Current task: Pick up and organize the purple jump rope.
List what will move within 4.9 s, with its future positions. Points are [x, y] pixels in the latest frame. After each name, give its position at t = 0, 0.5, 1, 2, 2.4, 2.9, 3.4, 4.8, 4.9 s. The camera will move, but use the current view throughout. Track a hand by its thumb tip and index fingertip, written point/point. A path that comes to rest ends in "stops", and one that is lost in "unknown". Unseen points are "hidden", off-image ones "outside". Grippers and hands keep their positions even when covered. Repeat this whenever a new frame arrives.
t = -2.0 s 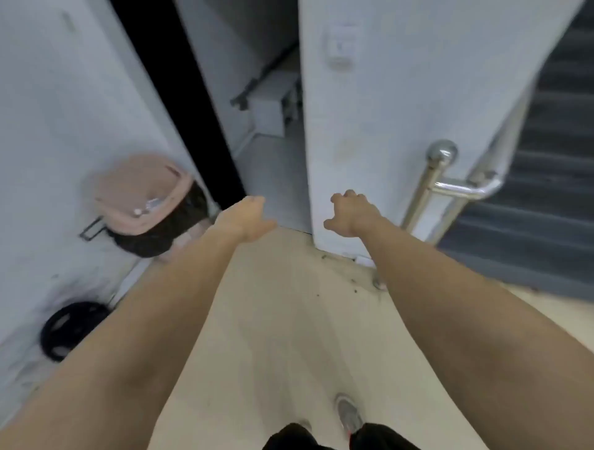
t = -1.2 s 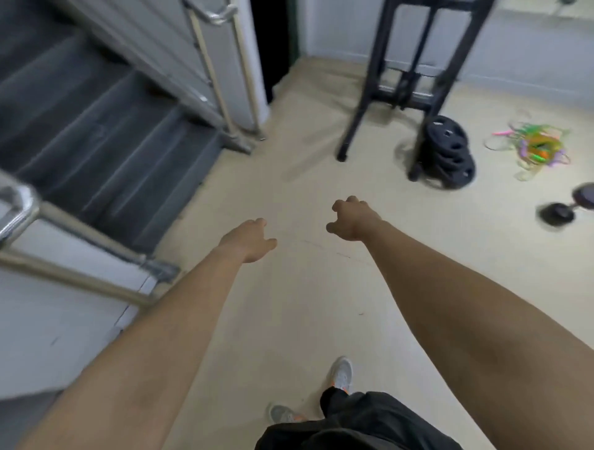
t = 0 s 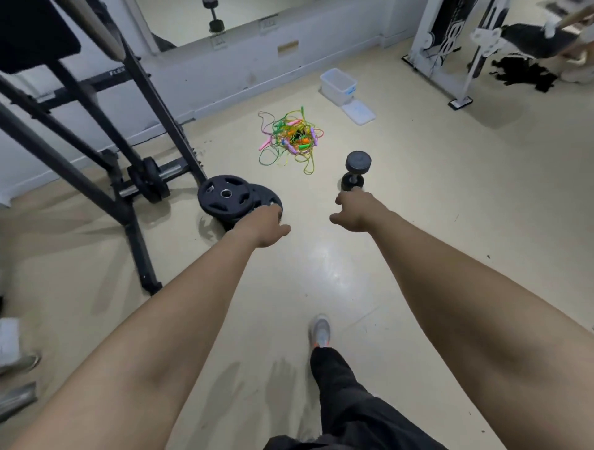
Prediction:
purple jump rope with black and yellow handles: [293, 137] [293, 137] [293, 137] [293, 137] [302, 136] [302, 135] [299, 125] [287, 84] [277, 89]
left hand: [286, 226]/[275, 220] [283, 113]/[275, 109] [285, 42]/[281, 45] [287, 79]/[285, 84] [301, 125]/[298, 126] [304, 126]/[298, 123] [306, 109]/[300, 110] [286, 68]/[288, 72] [277, 73]/[278, 77]
right hand: [335, 217]/[341, 203] [315, 101]/[320, 98] [309, 38]/[314, 39] [298, 76]/[300, 80] [314, 121]/[313, 125] [312, 124]/[311, 127] [308, 117]/[305, 118] [303, 108]/[308, 110] [310, 110]/[313, 111]

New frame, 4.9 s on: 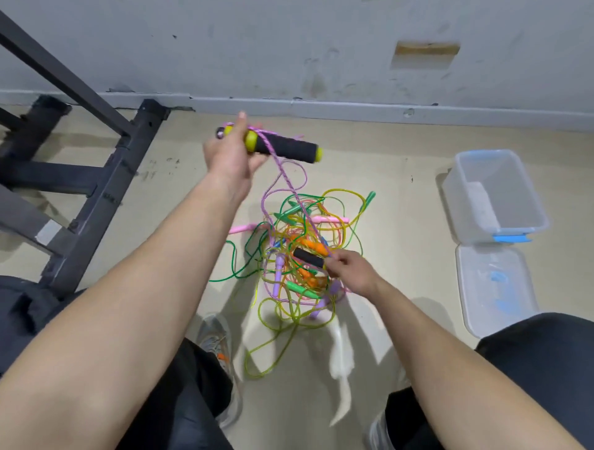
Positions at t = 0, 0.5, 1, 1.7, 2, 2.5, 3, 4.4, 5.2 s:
purple jump rope with black and yellow handles: [274, 153] [297, 219] [275, 218] [260, 199] [262, 188] [245, 205] [317, 221] [311, 225] [307, 202]
left hand: [248, 118]/[247, 130] [302, 231]/[318, 211] [291, 162]/[298, 170] [227, 163]/[229, 164] [230, 142]/[233, 142] [216, 158]/[214, 160] [323, 240]/[310, 250] [324, 221]/[332, 222] [319, 140]/[329, 151]
right hand: [323, 260]/[328, 272] [335, 152]/[336, 160] [332, 194]/[316, 187] [361, 210]/[359, 183] [378, 216]/[375, 177] [403, 230]/[394, 240] [382, 91]/[372, 118] [349, 136]/[345, 145] [348, 250]/[332, 241]

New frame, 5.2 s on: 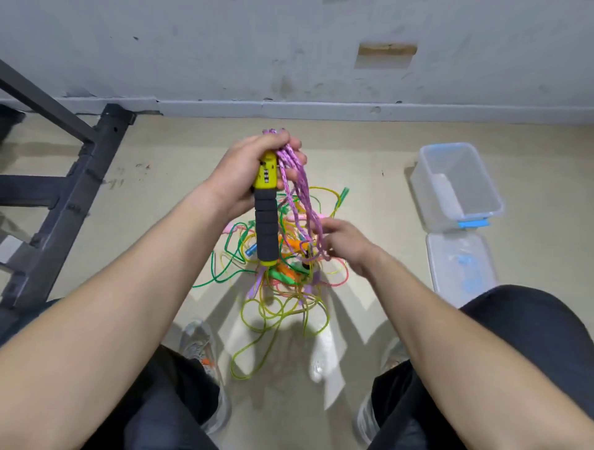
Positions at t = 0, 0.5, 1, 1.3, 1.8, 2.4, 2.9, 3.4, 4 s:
purple jump rope with black and yellow handles: [281, 199] [260, 207] [320, 245] [328, 238] [335, 235] [306, 257] [302, 262] [283, 252] [280, 259]
left hand: [287, 138]/[297, 148] [242, 175]/[242, 184] [268, 218]/[253, 222] [324, 242]/[314, 239] [300, 229]/[271, 232] [306, 199]/[320, 222] [336, 253]/[321, 216] [305, 264]/[309, 218] [282, 282]/[296, 244]
right hand: [324, 243]/[308, 236] [329, 203]/[327, 211] [334, 195]/[328, 200] [329, 192]/[322, 198] [345, 184]/[337, 190] [328, 207]/[327, 206] [335, 216]/[341, 221] [321, 219]/[332, 234] [336, 226]/[348, 236]

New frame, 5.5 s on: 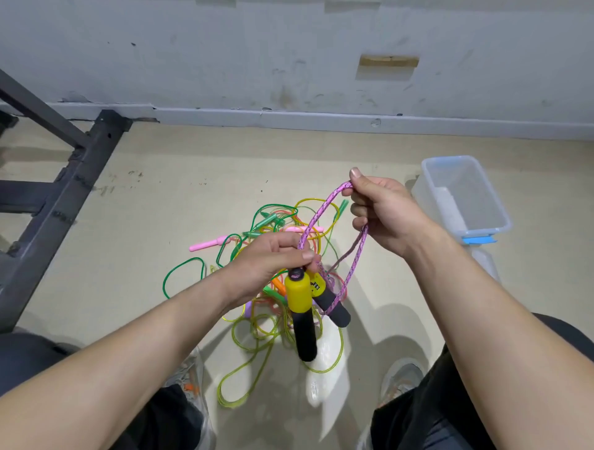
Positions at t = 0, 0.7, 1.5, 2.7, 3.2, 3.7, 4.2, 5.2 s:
purple jump rope with black and yellow handles: [314, 274] [279, 274] [261, 258] [266, 251] [267, 255] [250, 240] [258, 233] [275, 293]
left hand: [313, 257]/[314, 262] [296, 268]/[288, 275] [251, 218]/[258, 225] [262, 223]/[249, 207] [261, 213]/[264, 213] [240, 202]/[237, 207] [240, 197]/[232, 200] [298, 266]/[301, 260]
right hand: [348, 170]/[344, 192] [341, 229]/[368, 231] [280, 265]/[276, 245] [301, 233]/[297, 246] [274, 256]/[285, 269] [281, 251]/[277, 259] [259, 280]/[252, 295] [300, 279]/[314, 276]

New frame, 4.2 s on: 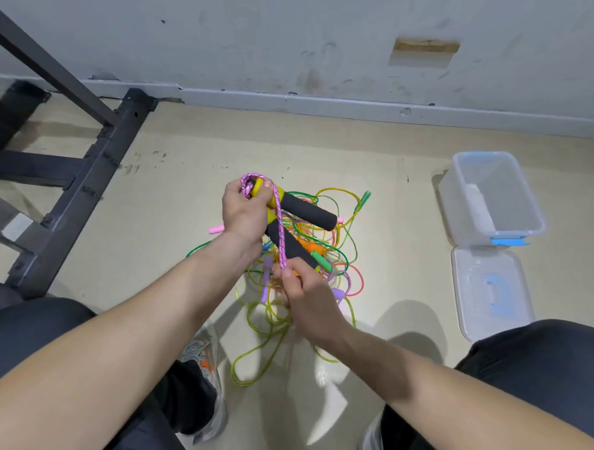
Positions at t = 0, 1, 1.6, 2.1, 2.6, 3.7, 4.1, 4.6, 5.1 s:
purple jump rope with black and yellow handles: [283, 220] [299, 281] [300, 278] [298, 281] [301, 277] [295, 281] [294, 289] [287, 288] [281, 272]
left hand: [267, 182]/[259, 184] [324, 256]/[328, 250] [323, 256]/[327, 245] [325, 265]/[322, 243] [319, 257]/[314, 234] [306, 255]/[307, 233] [318, 274]/[315, 250] [309, 281]/[312, 255] [302, 256]/[300, 232]
right hand: [283, 267]/[275, 282] [323, 269]/[339, 267] [321, 233]/[323, 248] [334, 258]/[330, 247] [328, 247]/[323, 239] [315, 255]/[320, 251] [319, 276]/[331, 268] [318, 271]/[325, 277] [315, 248]/[319, 257]

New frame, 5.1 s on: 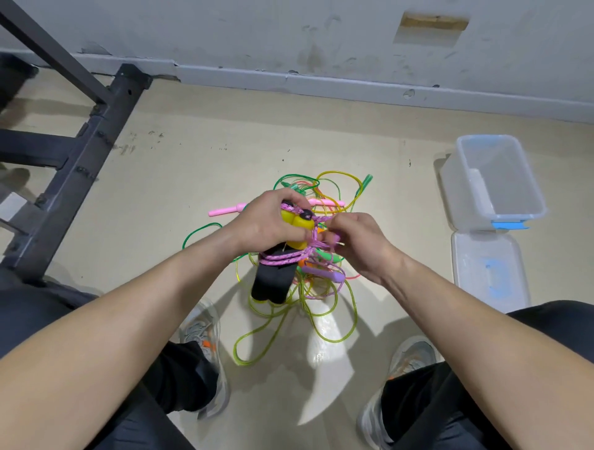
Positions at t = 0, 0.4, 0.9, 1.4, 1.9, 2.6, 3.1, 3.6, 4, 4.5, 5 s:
purple jump rope with black and yellow handles: [288, 251] [283, 244] [258, 230] [250, 216] [246, 207] [237, 182] [231, 178] [234, 187] [229, 193] [236, 197] [257, 195]
left hand: [309, 235]/[307, 210] [299, 230]/[297, 207] [267, 210]/[263, 191] [250, 194]/[242, 177] [238, 179]/[231, 160] [233, 154]/[227, 130] [225, 154]/[218, 131] [230, 163]/[221, 144] [227, 177]/[229, 155] [242, 167]/[236, 150] [269, 161]/[267, 143]
right hand: [322, 227]/[326, 235] [334, 198]/[325, 213] [321, 218]/[321, 238] [353, 193]/[329, 205] [362, 234]/[323, 232] [391, 247]/[407, 255] [395, 231]/[402, 245] [387, 188]/[394, 218] [375, 216]/[389, 210] [373, 245]/[377, 242] [325, 233]/[305, 207]

